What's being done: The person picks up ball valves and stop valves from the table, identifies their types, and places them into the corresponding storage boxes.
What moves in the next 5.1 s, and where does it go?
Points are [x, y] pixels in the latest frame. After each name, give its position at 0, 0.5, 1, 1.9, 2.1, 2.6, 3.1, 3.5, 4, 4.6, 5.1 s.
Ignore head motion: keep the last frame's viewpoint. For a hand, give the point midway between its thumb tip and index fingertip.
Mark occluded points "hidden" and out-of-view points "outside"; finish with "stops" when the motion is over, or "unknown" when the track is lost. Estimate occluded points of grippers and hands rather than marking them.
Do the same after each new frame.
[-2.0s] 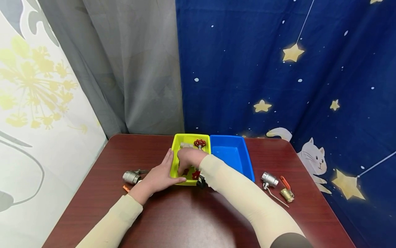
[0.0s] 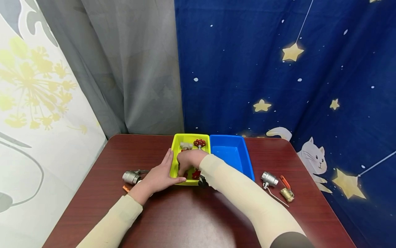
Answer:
right hand: [177, 174] [175, 169] [180, 162] [220, 152] [227, 153] [243, 156] [254, 163] [257, 170] [259, 178] [261, 181] [262, 181]

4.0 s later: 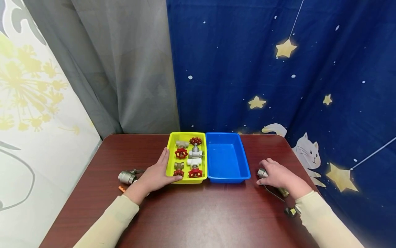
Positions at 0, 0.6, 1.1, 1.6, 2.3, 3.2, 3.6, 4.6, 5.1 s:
silver ball valve with metal lever: [263, 175] [263, 176] [262, 176] [261, 177] [261, 176] [261, 167] [258, 163] [244, 151] [237, 148]
right hand: [255, 175] [257, 178] [258, 178] [258, 179] [256, 179] [255, 168] [253, 164] [238, 153] [232, 149]

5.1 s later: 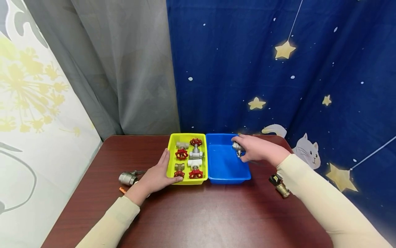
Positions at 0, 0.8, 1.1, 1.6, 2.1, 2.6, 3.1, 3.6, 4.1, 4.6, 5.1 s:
silver ball valve with metal lever: [238, 148] [229, 144] [225, 143] [221, 143] [218, 143] [215, 142] [213, 142] [213, 142] [212, 144] [213, 147] [212, 149]
right hand: [232, 150] [224, 146] [221, 145] [216, 145] [213, 146] [211, 145] [208, 145] [208, 145] [208, 147] [208, 149] [208, 151]

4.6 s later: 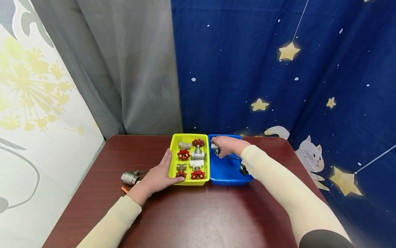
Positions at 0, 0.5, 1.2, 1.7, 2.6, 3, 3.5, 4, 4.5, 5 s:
right hand: [210, 150] [210, 152] [210, 154] [210, 154] [210, 154] [210, 154] [212, 148] [227, 144] [246, 148] [264, 158]

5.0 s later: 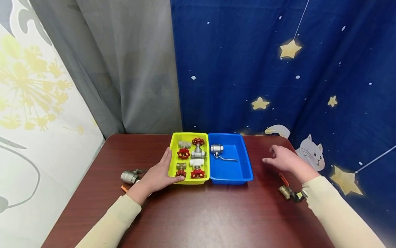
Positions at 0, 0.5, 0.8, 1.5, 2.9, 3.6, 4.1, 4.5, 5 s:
brass ball valve with orange-red lever: [285, 190] [285, 190] [286, 192] [287, 193] [274, 173] [271, 166] [267, 159] [262, 155] [257, 150]
right hand: [264, 157] [277, 176] [278, 188] [280, 191] [270, 174] [265, 167] [260, 158] [255, 154] [249, 150]

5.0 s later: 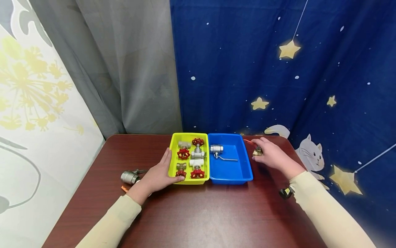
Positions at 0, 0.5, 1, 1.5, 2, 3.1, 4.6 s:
brass ball valve with orange-red lever: [257, 150] [249, 147] [242, 143] [237, 141] [233, 140] [229, 142] [228, 149]
right hand: [249, 150] [241, 146] [233, 143] [228, 141] [225, 140] [222, 142] [221, 150]

